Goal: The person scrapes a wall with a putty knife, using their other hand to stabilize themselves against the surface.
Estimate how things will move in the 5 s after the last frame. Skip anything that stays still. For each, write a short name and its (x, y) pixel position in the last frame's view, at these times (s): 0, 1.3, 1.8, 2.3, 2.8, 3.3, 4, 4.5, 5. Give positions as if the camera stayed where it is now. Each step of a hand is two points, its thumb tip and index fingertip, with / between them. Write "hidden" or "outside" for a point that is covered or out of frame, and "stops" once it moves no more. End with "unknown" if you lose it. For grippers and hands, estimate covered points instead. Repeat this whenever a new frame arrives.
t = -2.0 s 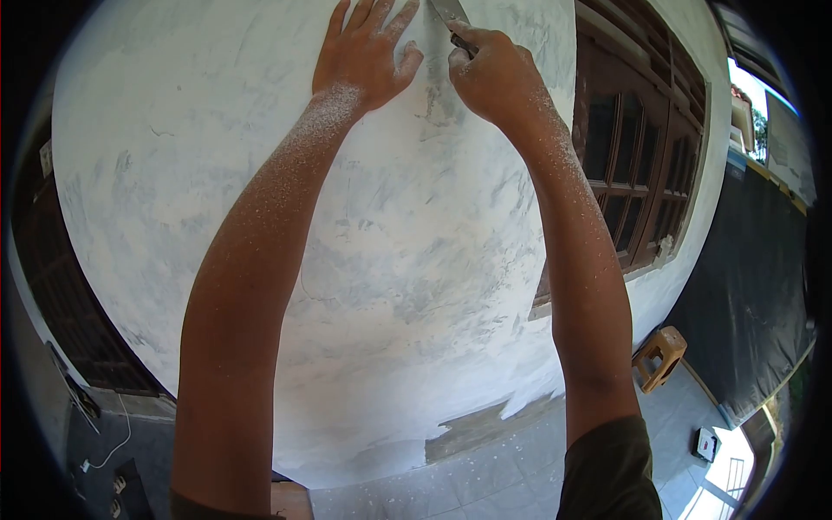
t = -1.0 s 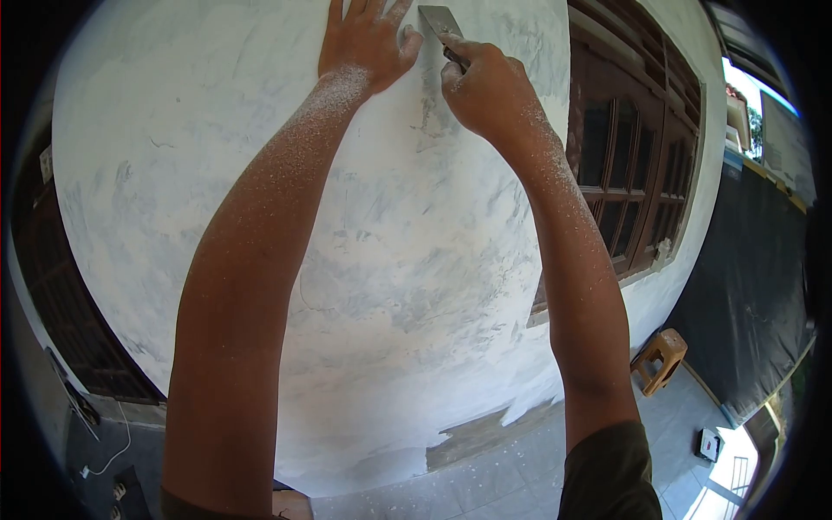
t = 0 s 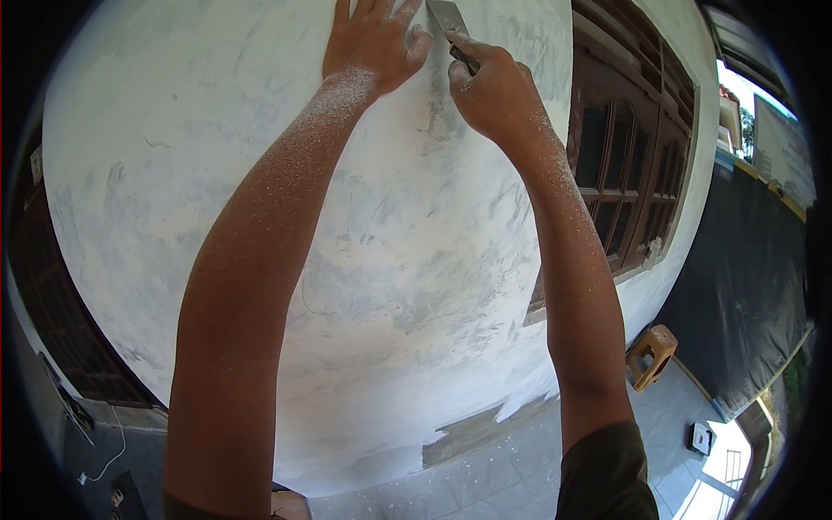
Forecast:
metal putty knife with black handle: (458, 39) (455, 28) (455, 20) (455, 35) (453, 12) (454, 34) (456, 13) (453, 25) (455, 22)
right hand: (452, 61)/(453, 31) (454, 55)/(452, 29) (453, 46)/(452, 20) (456, 53)/(451, 25) (452, 44)/(452, 19) (455, 51)/(451, 24) (453, 38)/(451, 14) (452, 50)/(450, 22) (453, 40)/(452, 14)

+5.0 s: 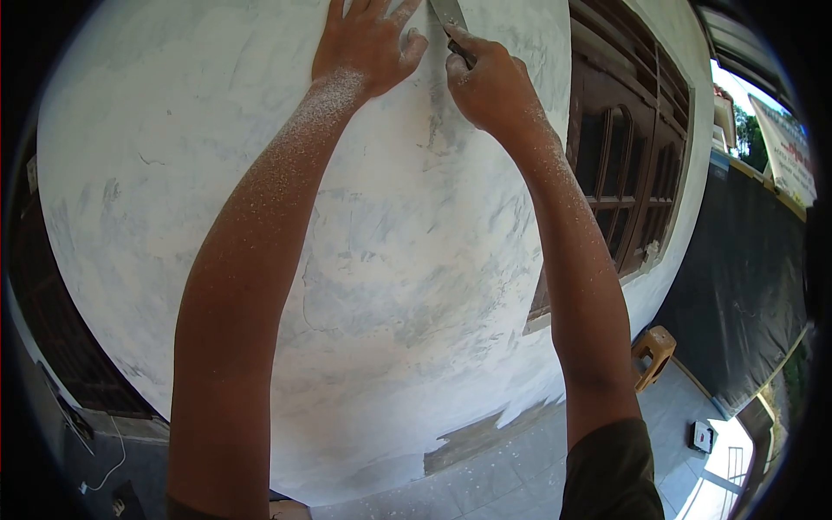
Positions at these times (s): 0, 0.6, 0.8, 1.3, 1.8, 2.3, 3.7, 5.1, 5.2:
metal putty knife with black handle: (455, 34) (462, 36) (457, 4) (457, 28) (452, 42) (449, 10) (450, 12) (429, 34) (427, 33)
left hand: (412, 33)/outside (411, 34)/outside (412, 35)/outside (411, 35)/outside (409, 35)/outside (412, 34)/outside (416, 38)/outside (428, 16)/(442, 39) (430, 14)/(440, 36)
right hand: (453, 52)/(452, 26) (459, 63)/(455, 33) (455, 39)/(454, 15) (457, 53)/(453, 25) (455, 61)/(449, 34) (452, 39)/(448, 19) (453, 54)/(449, 28) (497, 44)/(502, 9) (488, 39)/outside

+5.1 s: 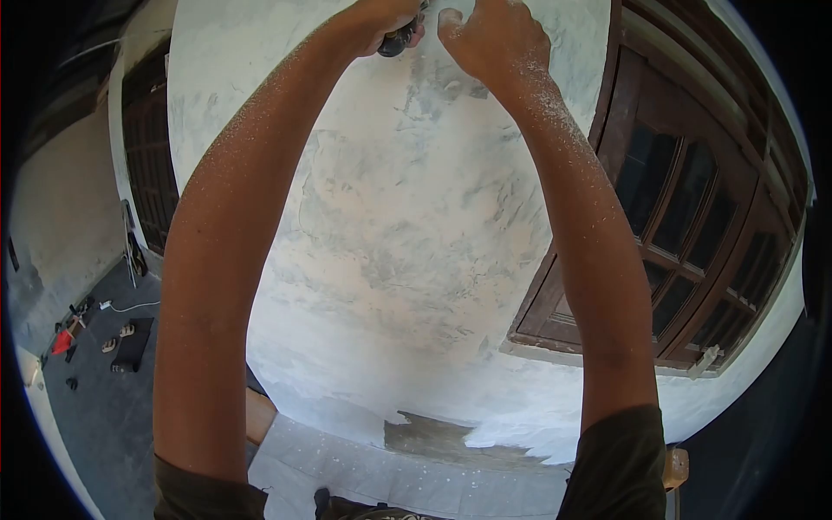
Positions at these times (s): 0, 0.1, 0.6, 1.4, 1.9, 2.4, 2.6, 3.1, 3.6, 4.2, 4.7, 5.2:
metal putty knife with black handle: (408, 18) (407, 17) (411, 30) (412, 37) (419, 25) (420, 14) (423, 17) (424, 2) (425, 37) (426, 3) (423, 35) outside
left hand: (413, 3)/(416, 21) (412, 2)/(418, 18) (431, 18)/outside (420, 45)/(413, 17) (422, 43)/(416, 14) (433, 45)/(419, 23) (430, 47)/(418, 14) (433, 36)/(421, 11) (426, 54)/(419, 22) (438, 35)/(421, 9) (424, 49)/(419, 14) (431, 21)/(415, 6)
right hand: (450, 19)/outside (451, 16)/outside (430, 33)/outside (441, 36)/outside (451, 36)/(465, 1) stops

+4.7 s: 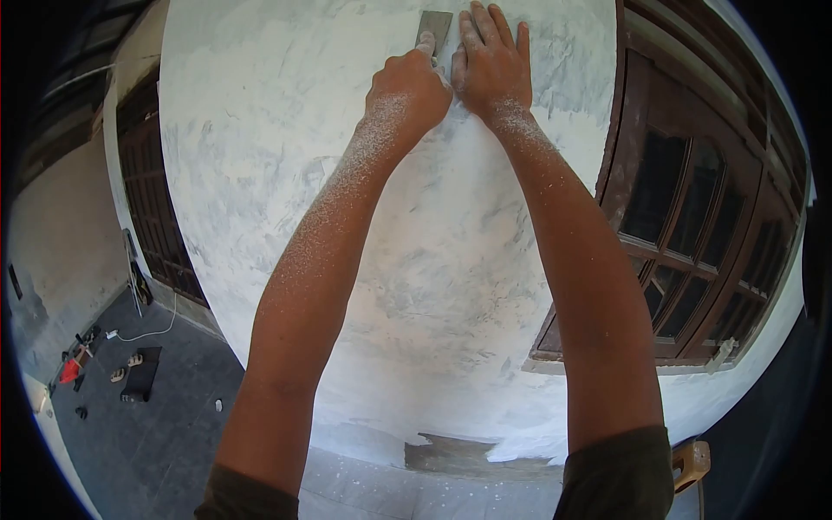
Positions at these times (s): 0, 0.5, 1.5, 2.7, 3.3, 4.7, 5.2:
metal putty knife with black handle: (428, 49) (429, 11) (431, 31) (436, 12) (429, 12) (433, 41) (433, 7)
left hand: (430, 64)/(422, 27) (437, 33)/(417, 18) (446, 61)/(427, 29) (456, 45)/(432, 28) (444, 39)/(422, 16) (445, 60)/(427, 33) (451, 46)/(427, 28)

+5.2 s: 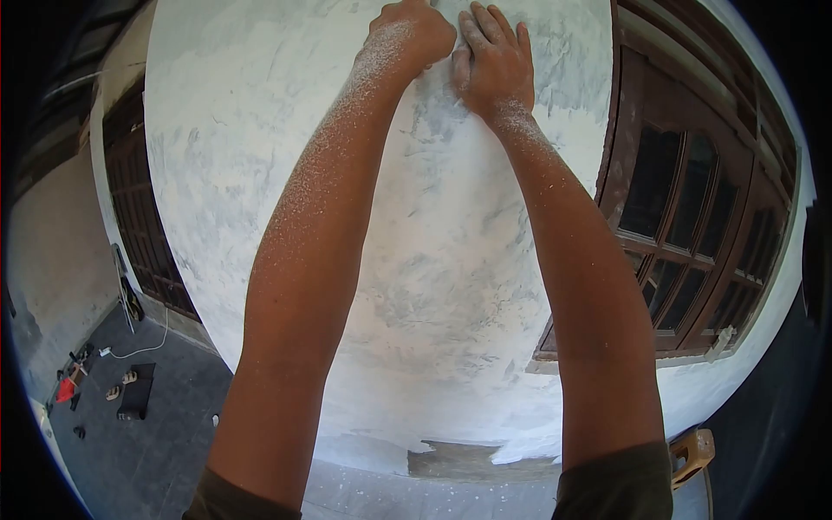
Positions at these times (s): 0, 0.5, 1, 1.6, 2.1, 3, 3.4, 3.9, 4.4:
metal putty knife with black handle: (429, 4) (429, 42) (428, 10) (430, 50) (427, 20) (427, 43) (430, 48) (435, 13) (429, 41)
left hand: (448, 44)/(422, 26) (448, 66)/(412, 26) (443, 38)/(428, 19) (450, 75)/(420, 40) (442, 35)/(429, 26) (451, 68)/(418, 33) (456, 67)/(419, 34) (465, 27)/(437, 44) (459, 69)/(418, 28)

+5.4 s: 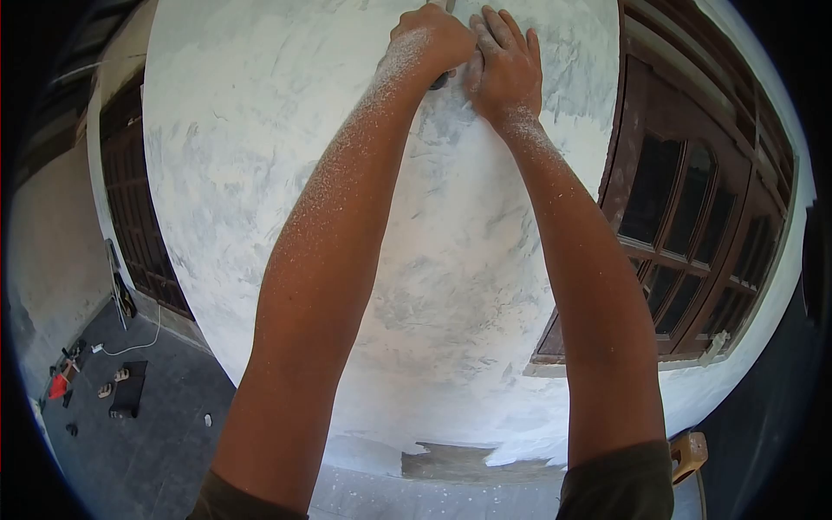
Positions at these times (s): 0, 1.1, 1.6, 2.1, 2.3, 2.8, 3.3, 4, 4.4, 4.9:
metal putty knife with black handle: (443, 16) (440, 31) (438, 38) (438, 20) (433, 47) (436, 9) (438, 47) (435, 62) (432, 60) (436, 32)
left hand: (474, 42)/(444, 29) (465, 62)/(436, 35) (464, 64)/(430, 22) (458, 42)/(435, 18) (451, 62)/(423, 29) (452, 28)/(434, 10) (450, 62)/(426, 28) (446, 77)/(425, 41) (448, 68)/(426, 38) (449, 56)/(430, 22)

